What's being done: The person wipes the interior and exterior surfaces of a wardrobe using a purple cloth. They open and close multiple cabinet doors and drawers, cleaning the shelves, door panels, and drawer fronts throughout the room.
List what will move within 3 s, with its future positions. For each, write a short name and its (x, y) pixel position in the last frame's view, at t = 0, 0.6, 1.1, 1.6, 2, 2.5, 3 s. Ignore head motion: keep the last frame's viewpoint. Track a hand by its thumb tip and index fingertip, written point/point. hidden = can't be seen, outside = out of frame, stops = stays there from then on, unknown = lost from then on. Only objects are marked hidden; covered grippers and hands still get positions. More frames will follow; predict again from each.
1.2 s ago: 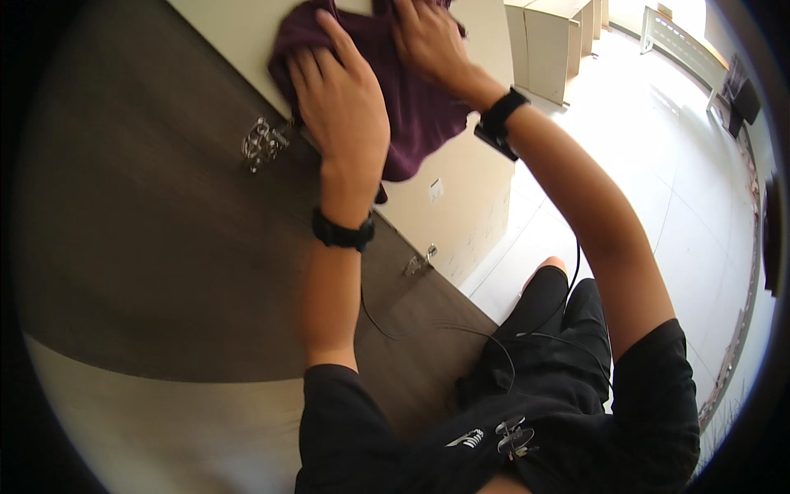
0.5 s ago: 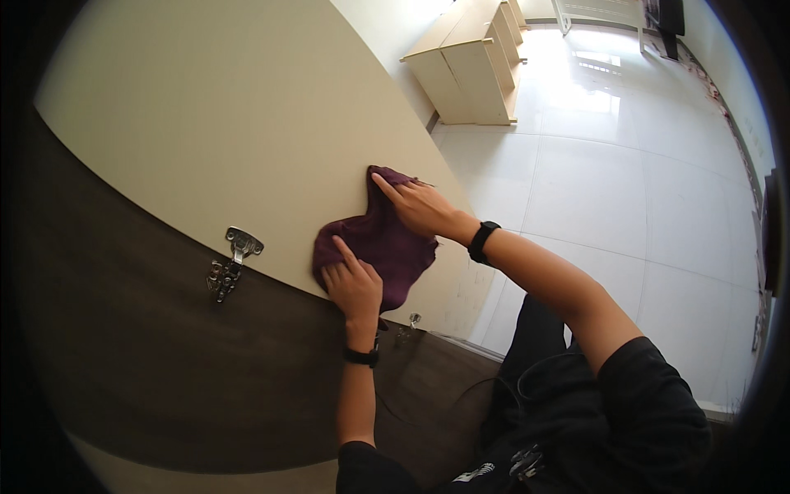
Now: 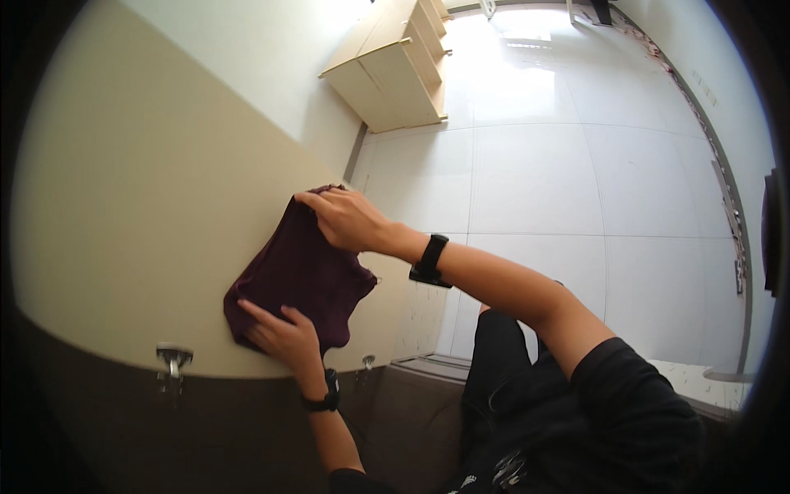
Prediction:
purple cloth: (302, 274) (416, 136) outside outside outside outside outside
left hand: (281, 309)/(239, 299) (403, 210)/(361, 194) (458, 7)/outside outside outside outside outside
right hand: (325, 217)/(301, 197) (429, 100)/(417, 85) outside outside outside outside outside

